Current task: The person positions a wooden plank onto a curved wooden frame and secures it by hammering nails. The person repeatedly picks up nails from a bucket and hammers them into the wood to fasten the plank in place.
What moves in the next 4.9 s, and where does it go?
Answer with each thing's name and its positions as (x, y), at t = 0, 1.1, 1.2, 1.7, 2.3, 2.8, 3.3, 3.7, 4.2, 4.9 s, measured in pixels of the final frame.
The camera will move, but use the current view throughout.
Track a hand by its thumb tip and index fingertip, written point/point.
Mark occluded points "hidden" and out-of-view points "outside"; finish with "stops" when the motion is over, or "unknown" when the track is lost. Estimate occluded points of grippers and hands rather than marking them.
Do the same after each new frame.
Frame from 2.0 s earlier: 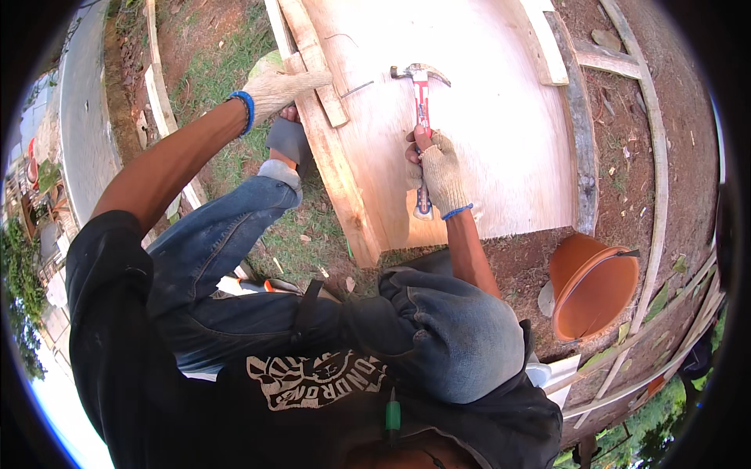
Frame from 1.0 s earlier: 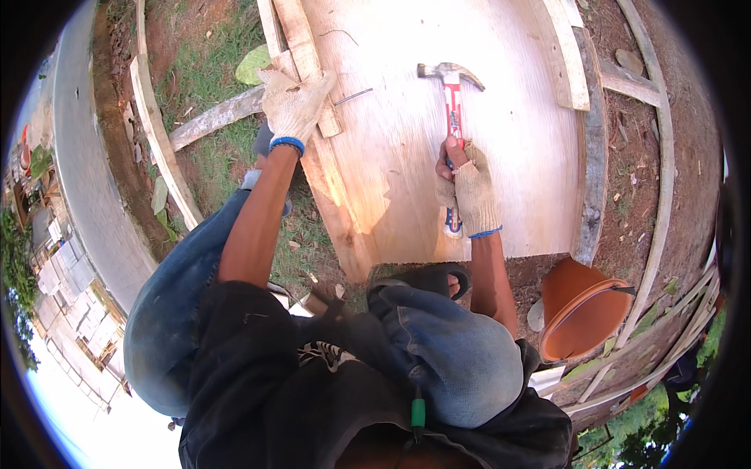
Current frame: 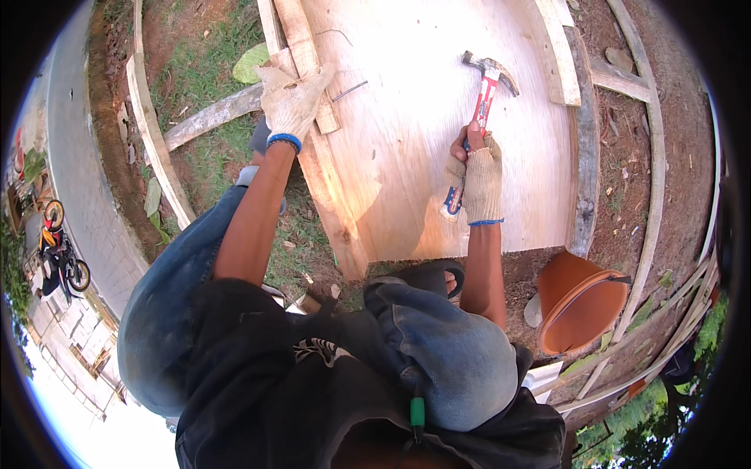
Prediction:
red-handled claw hammer: (480, 114) (434, 125) (490, 115) (452, 132) (451, 163) (459, 138) (447, 112) (452, 175) (463, 177) (423, 123)
steel nail: (351, 90) (351, 90) (351, 90) (333, 74) hidden hidden hidden hidden hidden hidden
long steel nail: hidden hidden hidden hidden hidden hidden hidden hidden (335, 59) (356, 63)
left hand: (332, 71)/(283, 64) (331, 54)/(305, 54) (330, 58)/(304, 60) (331, 76)/(327, 60) (370, 37)/(359, 35) (578, 303)/(591, 292) (559, 268)/(567, 263) (607, 327)/(607, 305) (358, 48)/(351, 44) (346, 68)/(333, 57)
right hand: (473, 121)/(466, 143) (431, 139)/(428, 161) (485, 121)/(472, 139) (443, 142)/(437, 162) (439, 175)/(430, 188) (427, 186)/(420, 180) (390, 180)/(397, 167) (443, 181)/(435, 186) (453, 184)/(444, 196) (417, 128)/(409, 150)

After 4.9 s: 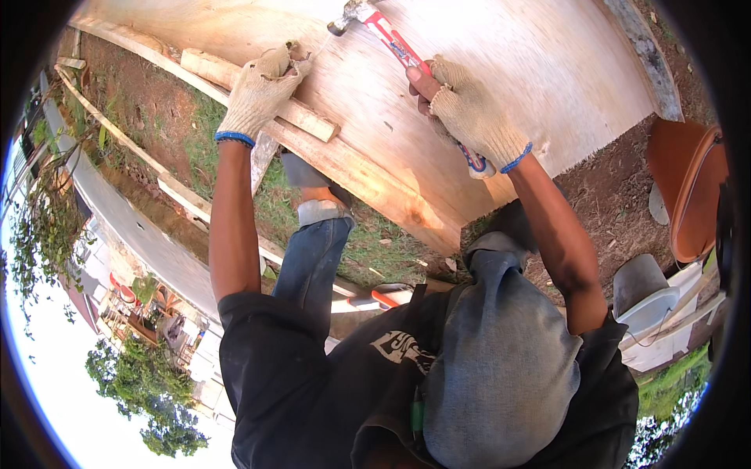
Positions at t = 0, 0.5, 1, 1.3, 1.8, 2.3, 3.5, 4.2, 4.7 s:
red-handled claw hammer: (410, 61) (409, 43) (379, 66) (390, 57) (381, 77) (434, 24) (369, 63) outside outside
short wooden plank: (261, 94) (261, 94) (261, 94) (261, 94) (258, 91) (253, 95) (256, 94) (257, 91) (231, 91)
long steel nail: (315, 54) (314, 60) (295, 61) (301, 66) (301, 83) (301, 83) (301, 83) (301, 83) (306, 70)
left hand: (308, 66)/(292, 66) (304, 75)/(293, 73) (302, 81)/(290, 78) (301, 80)/(292, 75) (283, 116)/(231, 135) (336, 125)/(298, 133) (328, 132)/(313, 126) (343, 120)/(288, 137) (311, 84)/(299, 72)
right hand: (405, 71)/(421, 95) (388, 50)/(404, 81) (376, 81)/(394, 104) (381, 66)/(399, 95) (376, 89)/(400, 112) (419, 36)/(429, 70) (365, 74)/(393, 94) (415, 3)/(433, 30) outside/(435, 22)

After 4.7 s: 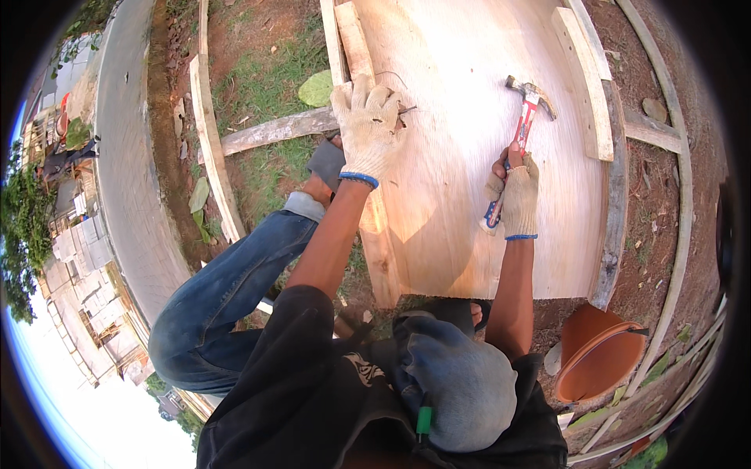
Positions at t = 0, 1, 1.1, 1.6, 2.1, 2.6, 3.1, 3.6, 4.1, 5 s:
red-handled claw hammer: (521, 135) (493, 143) (490, 142) (488, 143) (486, 145) (476, 157) (452, 172) (474, 173) (430, 172) (446, 174)
short wooden plank: (361, 73) (363, 75) (361, 74) (360, 74) (357, 74) (359, 77) (358, 85) (359, 85) (359, 88) (361, 92)
long steel nail: (406, 110) (415, 138) (412, 129) (410, 115) (410, 114) (390, 120) stops
left hand: (396, 120)/(397, 105) (411, 139)/(406, 122) (409, 136)/(405, 122) (407, 126)/(403, 122) (407, 124)/(402, 115) (379, 136)/(346, 100) (392, 157)/(342, 134) (391, 159)/(334, 133) (393, 158)/(331, 135) (390, 157)/(341, 134)
right hand: (514, 141)/(505, 161) (487, 148)/(484, 169) (484, 147)/(482, 167) (481, 149)/(478, 170) (480, 151)/(473, 172) (467, 164)/(460, 185) (449, 179)/(439, 200) (451, 179)/(441, 201) (437, 179)/(428, 204) (460, 179)/(447, 202)

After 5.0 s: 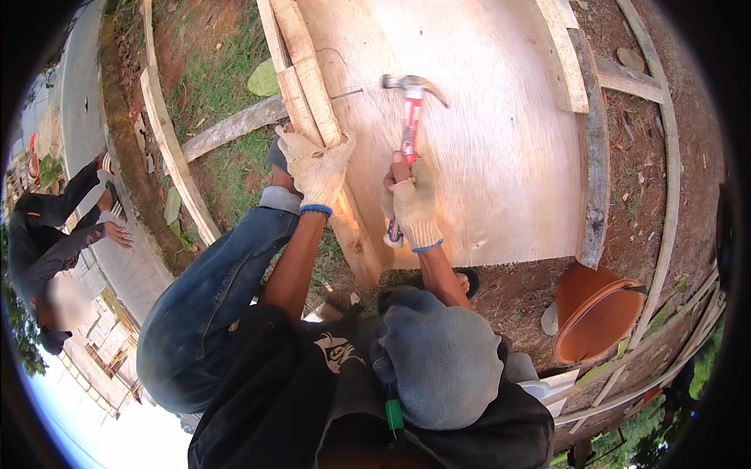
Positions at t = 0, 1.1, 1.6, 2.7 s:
red-handled claw hammer: (408, 140) (473, 135) (381, 137) (430, 129)
right hand: (423, 143)/(414, 170) (445, 146)/(434, 166) (455, 136)/(441, 157) (423, 140)/(416, 163)

